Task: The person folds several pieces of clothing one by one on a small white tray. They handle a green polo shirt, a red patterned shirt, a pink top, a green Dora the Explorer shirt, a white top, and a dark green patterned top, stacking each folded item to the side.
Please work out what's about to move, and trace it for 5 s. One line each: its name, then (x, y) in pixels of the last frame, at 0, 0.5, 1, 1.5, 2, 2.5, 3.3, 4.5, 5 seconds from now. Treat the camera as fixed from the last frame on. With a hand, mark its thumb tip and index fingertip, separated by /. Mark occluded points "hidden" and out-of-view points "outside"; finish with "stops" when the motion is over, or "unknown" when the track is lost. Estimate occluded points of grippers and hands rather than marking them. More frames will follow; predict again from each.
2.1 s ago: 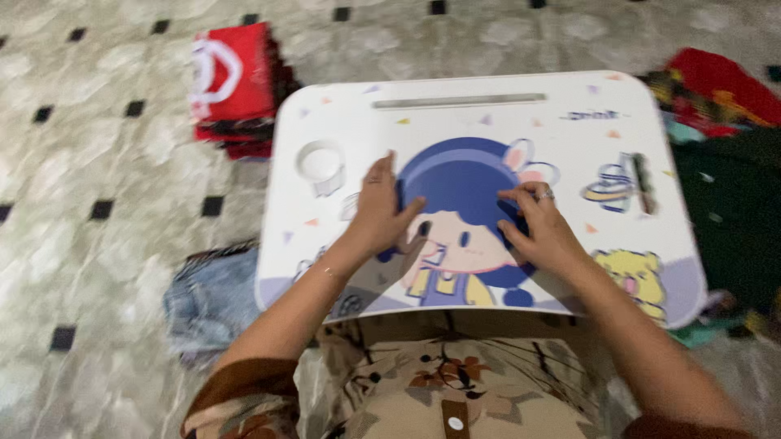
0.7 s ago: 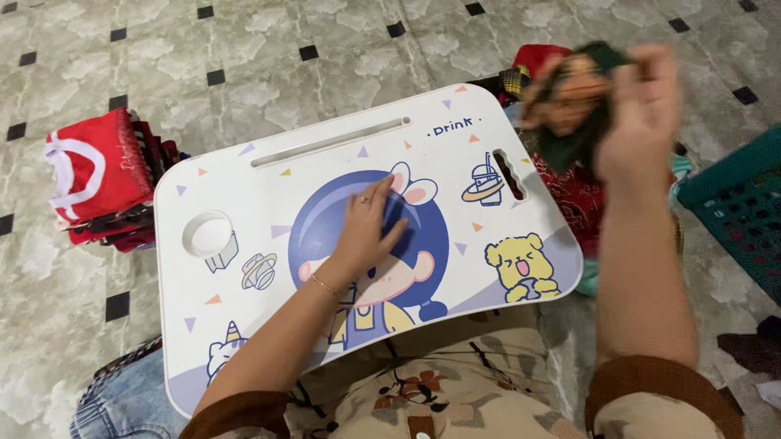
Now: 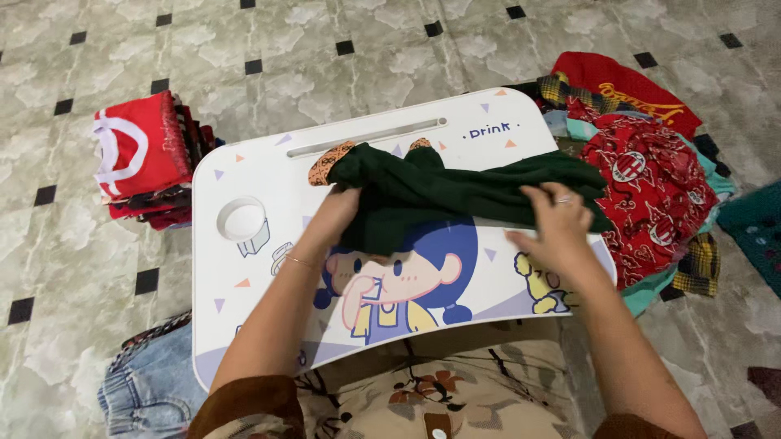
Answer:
green polo shirt with orange collar: (451, 195) (400, 219) (400, 187) (391, 177) (385, 191) (399, 226) (386, 49) (420, 226) (416, 212)
left hand: (360, 180)/(363, 184) (263, 242)/(280, 204) (237, 108)/(228, 107) (362, 277)/(330, 254) (283, 269)/(268, 264) (276, 321)/(247, 295) unknown
right hand: (507, 238)/(524, 188) (540, 201)/(531, 191) (520, 80)/(532, 59) (497, 205)/(498, 167) (527, 192)/(514, 184) (581, 255)/(571, 222) (595, 32)/(582, 15) (601, 307)/(583, 292) (574, 237)/(565, 225)

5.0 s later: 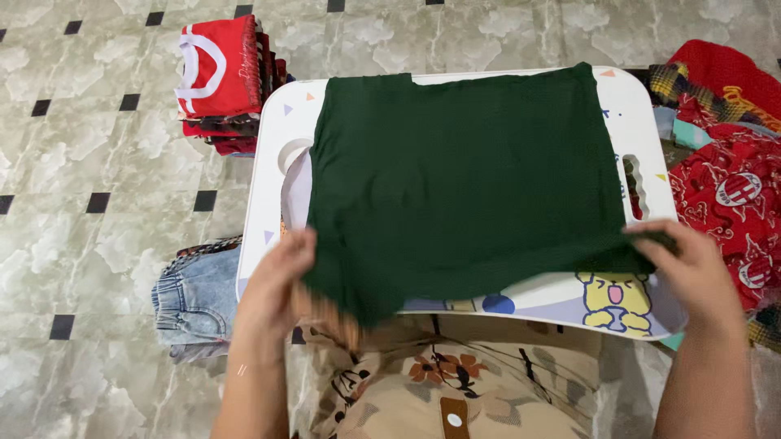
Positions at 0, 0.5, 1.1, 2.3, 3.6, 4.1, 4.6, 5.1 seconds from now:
green polo shirt with orange collar: (466, 189) (468, 171) (458, 184) (446, 187) (463, 199) (456, 196) (449, 218) (449, 217)
left hand: (308, 258)/(310, 245) (328, 246)/(306, 227) (283, 281)/(276, 271) (389, 224)/(343, 192) (341, 95)/(325, 86) (297, 107)/(279, 98) (323, 200)/(306, 186) (322, 193)/(329, 179)
right hand: (637, 247)/(630, 233) (621, 253)/(664, 201) (633, 272)/(650, 216) (586, 169)/(612, 164) (564, 105)/(567, 92) (616, 136)/(619, 123) (597, 231)/(600, 214) (602, 176)/(605, 160)

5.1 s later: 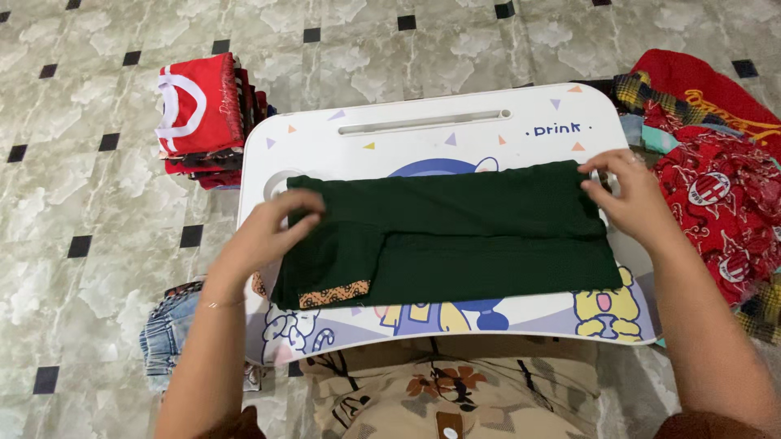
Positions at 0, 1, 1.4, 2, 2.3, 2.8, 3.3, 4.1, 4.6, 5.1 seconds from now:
green polo shirt with orange collar: (439, 238) (446, 231) (449, 229) (435, 225) (449, 225) (409, 226) (405, 225) (407, 226) (402, 225) (361, 224)
left hand: (313, 224)/(319, 210) (320, 180)/(304, 162) (371, 213)/(339, 174) (464, 256)/(440, 202) (468, 255)/(443, 204) (460, 241)/(434, 194) (480, 279)/(481, 245) (498, 289)/(488, 265) (535, 283)/(536, 271) (397, 271)/(381, 258)
right hand: (583, 188)/(585, 172) (568, 167)/(582, 139) (569, 185)/(591, 152) (576, 208)/(602, 209) (588, 196)/(591, 199) (483, 211)/(498, 172) (501, 222)/(498, 185) (486, 159)/(483, 138) (525, 170)/(502, 166) (405, 128)/(395, 129)

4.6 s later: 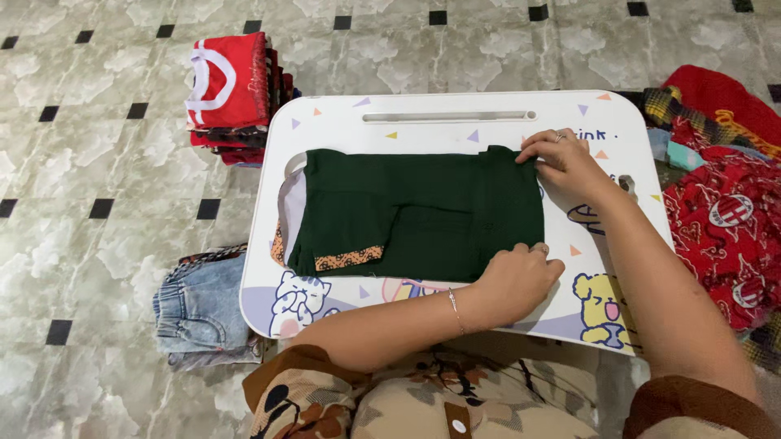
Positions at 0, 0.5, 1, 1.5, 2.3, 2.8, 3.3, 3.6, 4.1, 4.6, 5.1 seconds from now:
green polo shirt with orange collar: (415, 215) (369, 208) (355, 218) (368, 193) (458, 199) (421, 221) (415, 225) (383, 246) (385, 243) (348, 265) (179, 290)
left hand: (544, 283)/(546, 271) (409, 255)/(395, 241) (317, 256)/(288, 261) (324, 218)/(306, 216) (366, 212)/(373, 202) (361, 230)/(354, 215) (412, 277)/(391, 235) (343, 253)/(319, 224) (352, 259)/(329, 256) (302, 284)/(312, 269) (179, 339)/(185, 315)
right hand: (544, 170)/(521, 164) (428, 115)/(418, 116) (324, 164)/(331, 144) (401, 139)/(392, 104) (492, 269)/(483, 242) (406, 275)/(396, 243) (423, 251)/(440, 199) (416, 297)/(428, 247) (439, 240)/(457, 220) (401, 247)/(402, 219) (222, 241)/(191, 218)

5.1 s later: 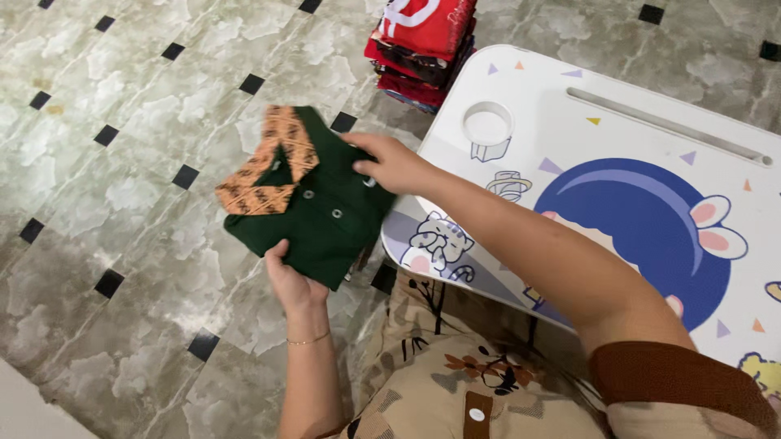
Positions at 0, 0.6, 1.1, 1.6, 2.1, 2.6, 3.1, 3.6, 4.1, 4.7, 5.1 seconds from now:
green polo shirt with orange collar: (311, 199) (322, 214) (343, 228) stops
red patterned shirt: outside outside outside outside outside outside (688, 293) (701, 239) outside (684, 249) (686, 254)
left hand: (287, 242)/(296, 222) (314, 241)/(294, 256) (495, 214)/(464, 157) (671, 277)/(681, 213) (658, 270)/(667, 210) (681, 255)/(687, 229) (642, 204)/(659, 194) (693, 121)/(719, 98) (669, 121)/(677, 105) (583, 258)/(572, 245) (601, 195)/(613, 145)
right hand: (360, 169)/(341, 136) (450, 141)/(447, 113) (625, 232)/(626, 214) outside outside outside (674, 308)/(695, 287) (767, 290)/(750, 286) outside (654, 278)/(689, 248) (731, 266)/(727, 250)

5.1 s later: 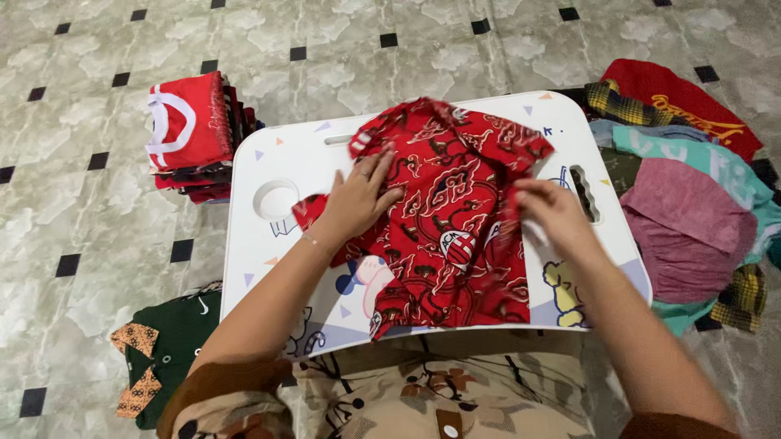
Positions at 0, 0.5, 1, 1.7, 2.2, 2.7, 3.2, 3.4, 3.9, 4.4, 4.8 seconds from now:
red patterned shirt: (445, 219) (432, 237) (420, 228) (425, 214) (433, 219) (439, 215) (440, 218) (437, 205) (441, 203) (430, 210) (452, 215)
left hand: (401, 195)/(388, 153) (371, 260)/(352, 261) (349, 208)/(315, 176) (379, 260)/(351, 212) (324, 301)/(285, 297) (321, 343)/(306, 348) (286, 320)/(264, 280) (279, 233)/(283, 218) (376, 275)/(341, 237) (357, 261)/(321, 223) (332, 123)/(324, 99)
right hand: (516, 197)/(513, 185) (487, 144)/(459, 114) (507, 200)/(522, 161) (516, 233)/(524, 189) (575, 289)/(580, 251) (607, 297)/(607, 283) (627, 270)/(626, 264) (595, 226)/(594, 222) (536, 276)/(555, 237) (569, 253)/(594, 208) (548, 141)/(544, 117)

